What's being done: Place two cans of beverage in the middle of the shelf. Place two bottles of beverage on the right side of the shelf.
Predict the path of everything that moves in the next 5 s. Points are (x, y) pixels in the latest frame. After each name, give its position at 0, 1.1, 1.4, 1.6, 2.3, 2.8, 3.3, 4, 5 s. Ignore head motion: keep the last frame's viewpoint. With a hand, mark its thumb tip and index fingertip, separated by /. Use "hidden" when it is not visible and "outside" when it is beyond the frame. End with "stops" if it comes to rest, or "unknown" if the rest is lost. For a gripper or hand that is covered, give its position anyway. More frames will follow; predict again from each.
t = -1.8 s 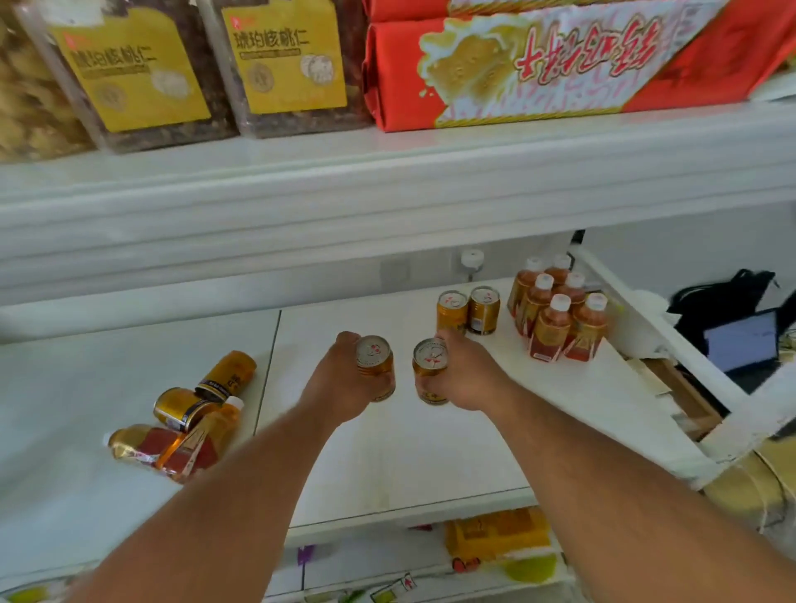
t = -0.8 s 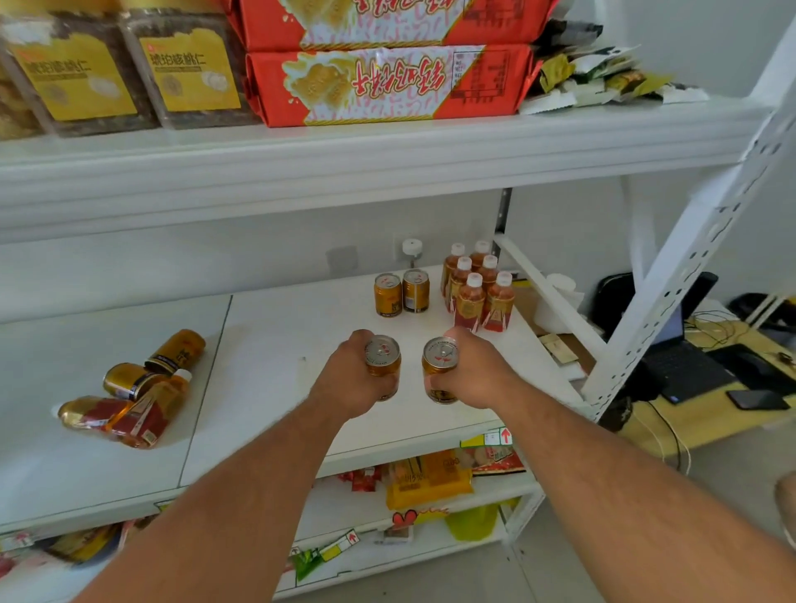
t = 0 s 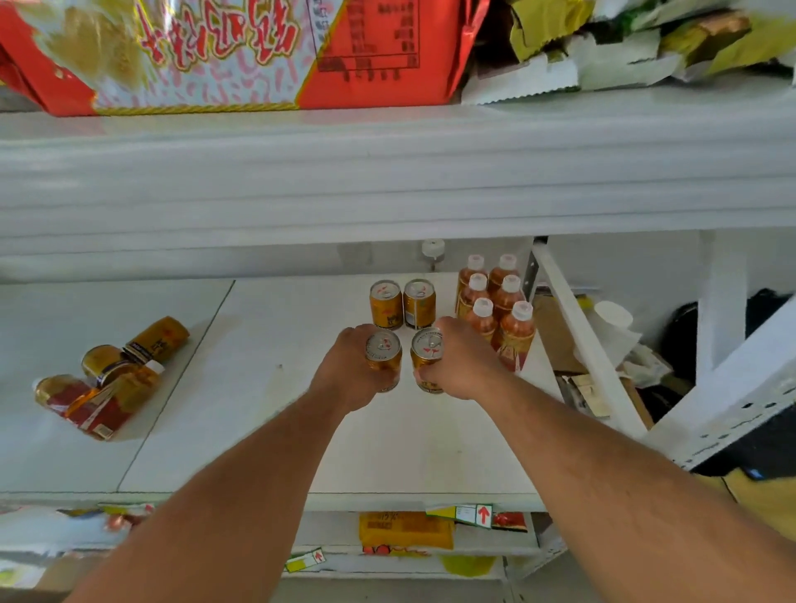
gold beverage can: (383, 358) (388, 328) stops
gold beverage can: (427, 359) (418, 328) stops
amber tea bottle with white cap: (62, 394) (62, 394) (62, 394) (62, 394) (62, 394) (62, 394) (62, 394) (62, 394) (81, 398)
left hand: (403, 378)/(389, 342) (395, 341)/(385, 310) (394, 341)/(385, 313) (398, 339)/(396, 311) (292, 445)/(262, 387) (143, 534)/(114, 460) outside (25, 445)/(9, 411) (67, 380)/(52, 401)
right hand: (414, 371)/(434, 330) (410, 338)/(434, 296) (409, 338)/(433, 300) (405, 340)/(434, 303) (311, 454)/(337, 392) (159, 549)/(213, 451) outside/(88, 487) (45, 450)/(106, 407) (81, 402)/(118, 408)

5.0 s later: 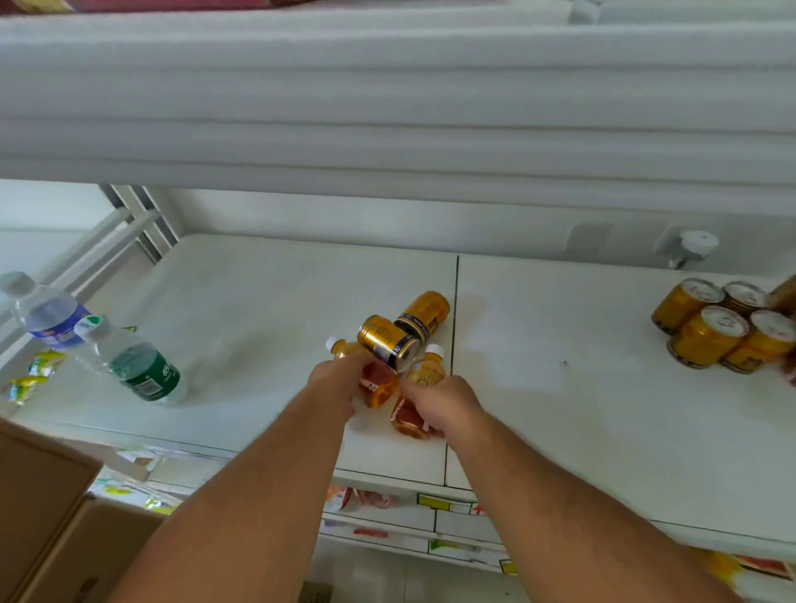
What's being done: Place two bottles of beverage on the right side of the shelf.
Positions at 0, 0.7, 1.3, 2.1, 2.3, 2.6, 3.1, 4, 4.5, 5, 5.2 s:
amber tea bottle with white cap: (364, 372) (393, 386) (597, 468) outside outside outside outside outside outside outside outside
amber tea bottle with white cap: (419, 392) (499, 404) (770, 536) outside outside outside outside outside outside stops
left hand: (372, 353)/(355, 373) (442, 397)/(403, 384) (726, 575)/(645, 498) outside outside outside outside outside outside outside outside
right hand: (400, 380)/(423, 391) (486, 415)/(502, 403) (762, 566)/(776, 524) outside outside outside outside outside outside outside outside

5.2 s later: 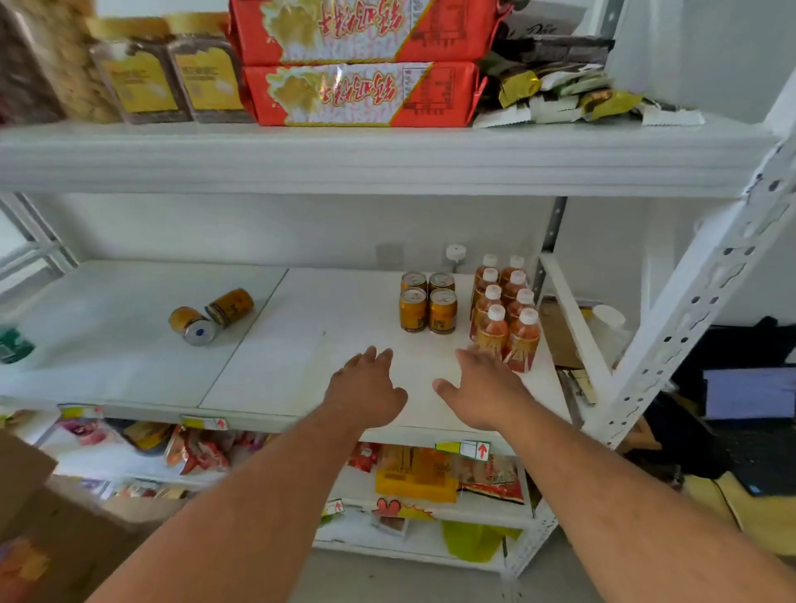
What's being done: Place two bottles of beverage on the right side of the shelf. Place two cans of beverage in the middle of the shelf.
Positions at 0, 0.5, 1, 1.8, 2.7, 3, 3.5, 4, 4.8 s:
gold beverage can: (193, 326) (193, 326) (193, 326) (193, 326) (197, 325) (191, 322) (183, 303) (218, 341) (305, 396)
gold beverage can: (230, 307) (230, 307) (230, 307) (230, 307) (233, 306) (234, 302) (232, 300) (272, 347) (365, 408)
left hand: (401, 387)/(386, 343) (254, 451)/(236, 396) (110, 464)/(103, 417) (161, 347)/(145, 334) (191, 305)/(185, 327) (182, 309)/(173, 318) (176, 306)/(165, 286) (212, 351)/(197, 318) (300, 416)/(284, 367)
right hand: (434, 376)/(460, 344) (284, 443)/(318, 389) (126, 458)/(182, 408) (176, 340)/(214, 320) (202, 290)/(222, 313) (204, 296)/(227, 308) (196, 310)/(226, 289) (229, 359)/(272, 337) (315, 424)/(365, 405)

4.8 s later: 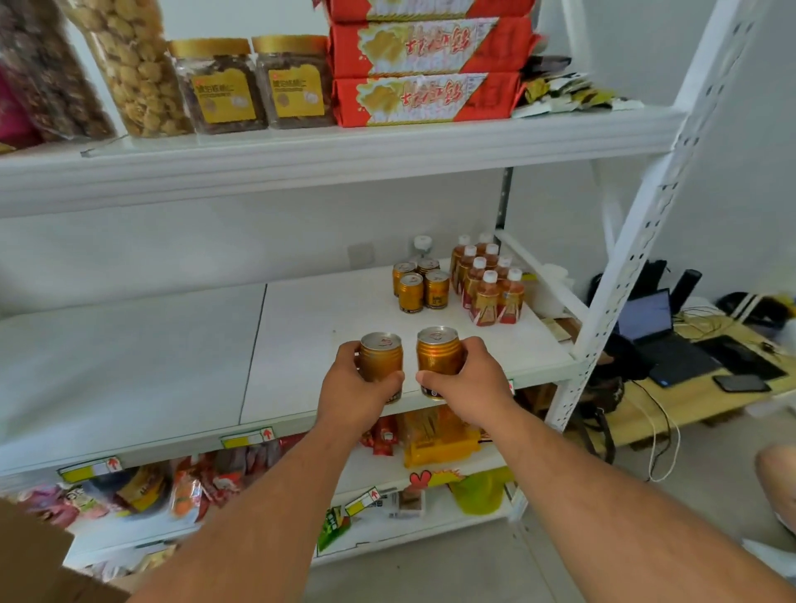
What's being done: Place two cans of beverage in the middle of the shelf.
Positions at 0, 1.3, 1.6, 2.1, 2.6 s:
gold beverage can: (381, 364) (420, 307) stops
gold beverage can: (438, 359) (451, 303) (446, 301) stops
left hand: (401, 371)/(364, 339) (434, 314)/(410, 297) stops
right hand: (417, 372)/(449, 349) (440, 315)/(457, 297) (436, 312)/(453, 296) (433, 310)/(451, 292) (430, 311)/(449, 293)

